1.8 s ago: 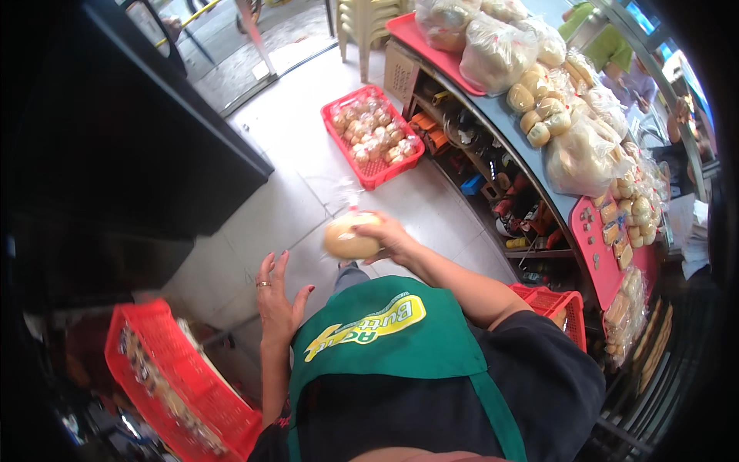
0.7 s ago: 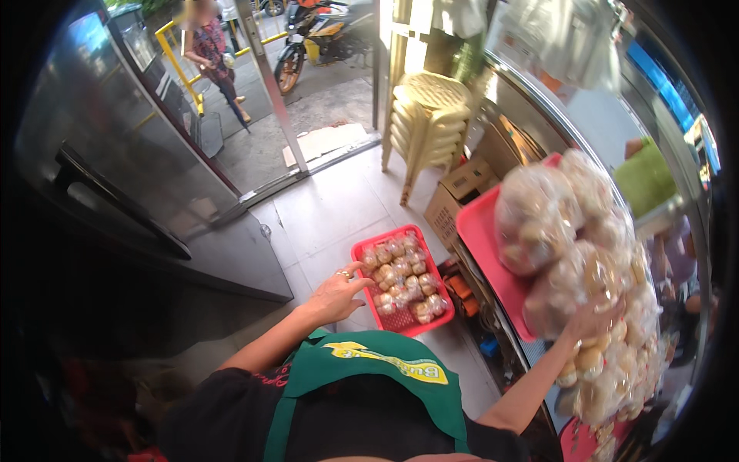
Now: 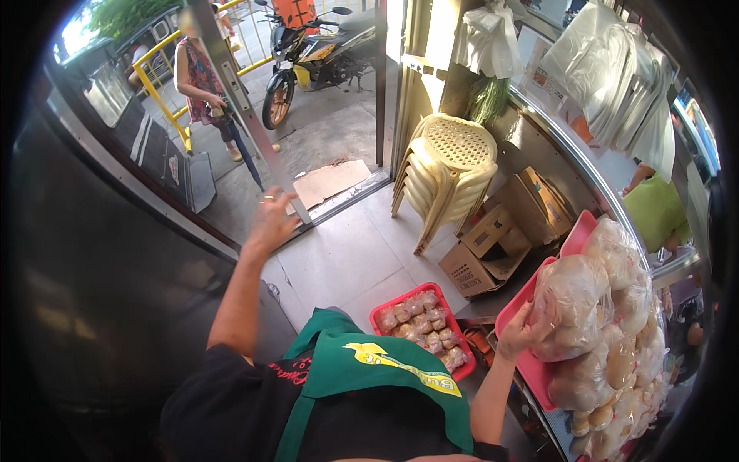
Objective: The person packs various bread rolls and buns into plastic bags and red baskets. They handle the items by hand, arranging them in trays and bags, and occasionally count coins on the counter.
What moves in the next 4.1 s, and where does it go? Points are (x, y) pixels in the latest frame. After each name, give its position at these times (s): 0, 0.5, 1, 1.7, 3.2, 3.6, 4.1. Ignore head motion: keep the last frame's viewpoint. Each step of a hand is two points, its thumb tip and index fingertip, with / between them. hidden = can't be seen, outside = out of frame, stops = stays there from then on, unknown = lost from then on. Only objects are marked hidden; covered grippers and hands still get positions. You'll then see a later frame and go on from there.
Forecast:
metal-framed glass door: (179, 144) (195, 127) (177, 117) (211, 79) hidden hidden hidden
translucent plastic carrier bag: (491, 40) (491, 40) (493, 43) (495, 32) (489, 33) (490, 49) (424, 183)
left hand: (296, 220)/(292, 197) (249, 154)/(244, 155) (245, 157)/(249, 158) (288, 134)/(290, 136) (489, 56)/(490, 59) (478, 67)/(482, 67) (417, 188)/(430, 189)
right hand: (534, 298)/(547, 294) (539, 105)/(559, 101) (510, 58)/(518, 63) (495, 54)/(499, 60) (499, 51)/(495, 56) (492, 80)/(492, 86) (437, 191)/(435, 192)

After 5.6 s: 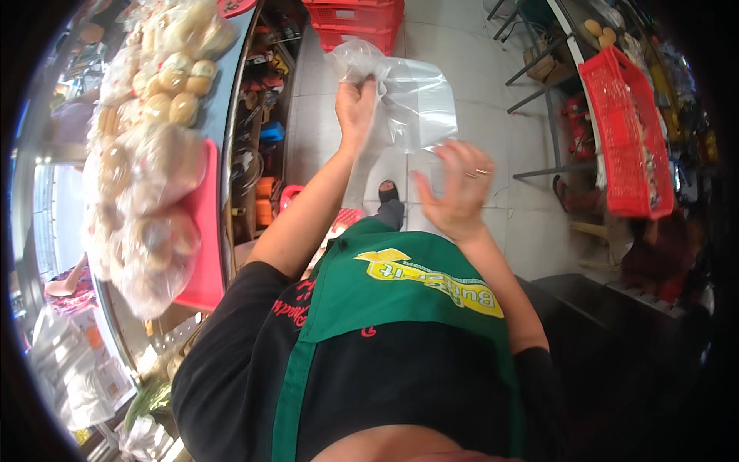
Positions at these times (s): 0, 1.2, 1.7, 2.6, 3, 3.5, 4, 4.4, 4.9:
plastic-wrapped bread roll: (148, 237) (148, 237) (148, 237) (148, 237) (148, 237) (148, 237) (86, 171) (168, 13) outside
translucent plastic carrier bag: (404, 104) outside outside outside outside (163, 8) (137, 30) outside outside
left hand: (369, 79)/(373, 72) outside outside outside (141, 22)/(142, 19) (119, 79)/(102, 88) (84, 103)/(65, 136) outside/(149, 3) unknown
right hand: (429, 171)/(443, 152) outside outside outside outside outside (151, 5)/(142, 13) outside unknown

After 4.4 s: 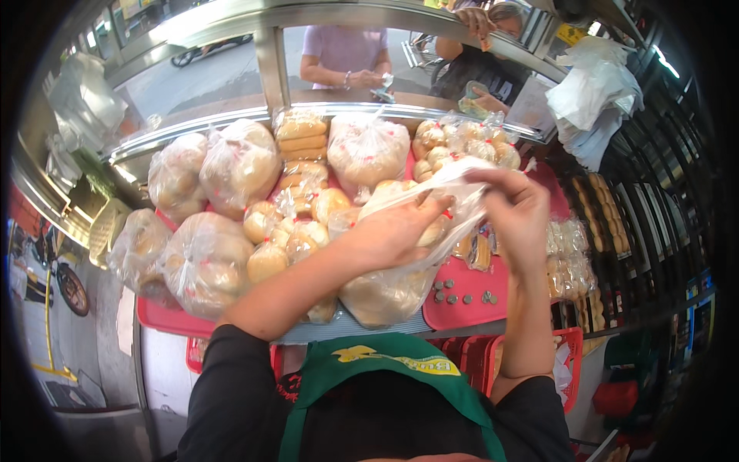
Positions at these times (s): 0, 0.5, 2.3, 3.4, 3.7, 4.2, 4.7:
plastic-wrapped bread roll: (425, 226) (492, 149) hidden hidden hidden hidden (470, 60)
translucent plastic carrier bag: (421, 219) (491, 138) hidden hidden hidden (475, 48) (475, 48)
folded orange banknote: hidden hidden (485, 244) (472, 264) (459, 269) (501, 227) (496, 265)
left hand: (428, 242)/(433, 204) (468, 68)/(479, 53) (468, 237)/(468, 234) (458, 211)/(466, 205) (454, 212)/(461, 208) (488, 239)/(496, 225) (470, 181)/(476, 178)
right hand: (488, 203)/(469, 181) (559, 127)/(552, 113) (522, 159)/(516, 153) (485, 299)/(493, 293) (447, 277)/(453, 274) (491, 242)/(491, 240) (509, 251)/(517, 239)

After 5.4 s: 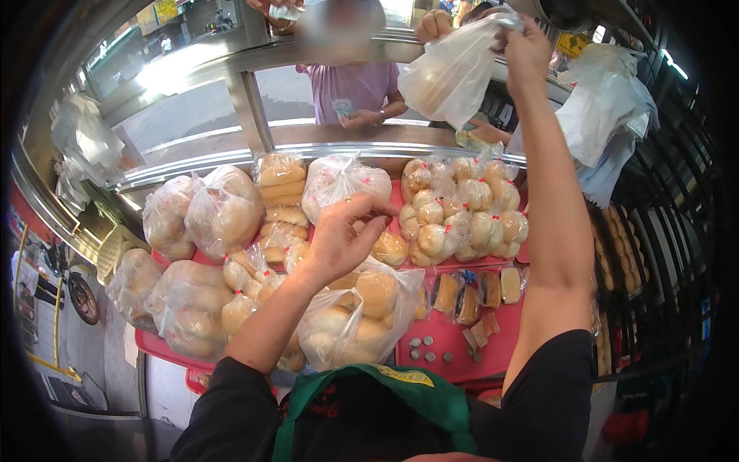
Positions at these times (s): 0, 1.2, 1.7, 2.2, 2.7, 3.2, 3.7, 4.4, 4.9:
plastic-wrapped bread roll: (433, 90) outside hidden hidden hidden hidden hidden outside outside
translucent plastic carrier bag: (448, 75) outside hidden hidden hidden hidden hidden outside outside
left hand: (383, 221)/(394, 212) outside unknown
right hand: (506, 33)/(498, 12) outside unknown

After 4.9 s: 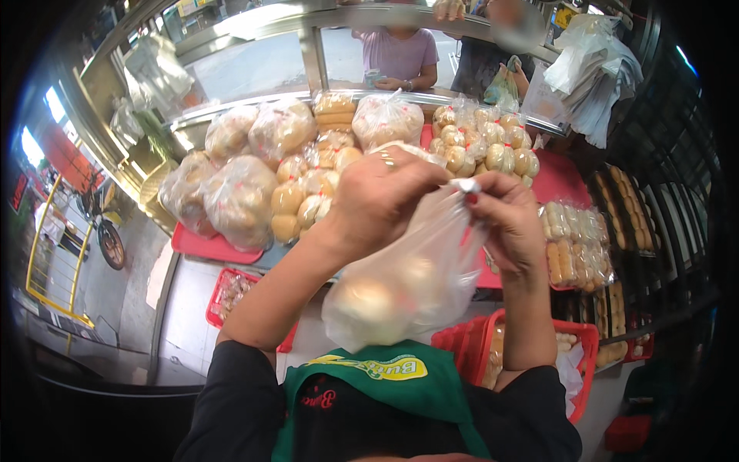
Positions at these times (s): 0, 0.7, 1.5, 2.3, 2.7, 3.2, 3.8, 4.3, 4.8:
plastic-wrapped bread roll: (365, 300) (479, 86) hidden hidden hidden hidden hidden hidden hidden
translucent plastic carrier bag: (402, 275) (479, 64) hidden hidden hidden hidden hidden hidden hidden
plastic-wrapped oval bun: (416, 275) (472, 58) hidden hidden hidden hidden hidden hidden hidden
crumpled blue and clear wrapper: hidden (487, 195) (487, 195) (487, 195) (487, 195) (487, 195) (502, 190) (513, 286) (538, 353)
left hand: (422, 188)/(437, 184) (358, 160)/(362, 155) (346, 163)/(347, 157) (433, 183)/(438, 181) (458, 245)/(468, 231) (455, 254)/(457, 241) (497, 185)/(498, 185) (505, 288)/(511, 283) (432, 245)/(443, 234)
right hand: (473, 196)/(468, 183) (497, 16)/(493, 11) outside (532, 282)/(541, 272) (499, 281)/(500, 274) (502, 280)/(501, 272) (493, 282)/(495, 272) (509, 293)/(525, 278) (541, 356)/(546, 343)

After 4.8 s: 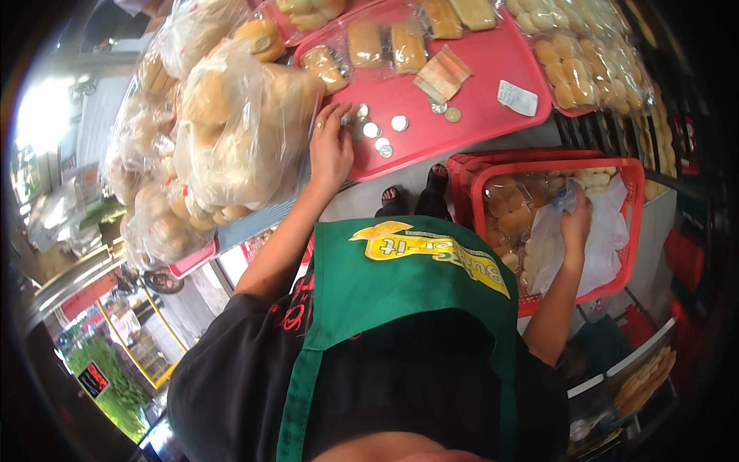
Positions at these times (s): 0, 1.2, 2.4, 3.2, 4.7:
handful of coins: (374, 129) (391, 185) (398, 202) hidden (437, 219)
left hand: (342, 127)/(347, 105) (401, 163)/(397, 154) (408, 150)/(417, 133) (403, 240)/(421, 224) (440, 85)/(445, 78)
right hand: (572, 204)/(576, 184) (390, 153)/(364, 154) (400, 178)/(380, 181) (400, 190)/(387, 194) (442, 194)/(426, 201)

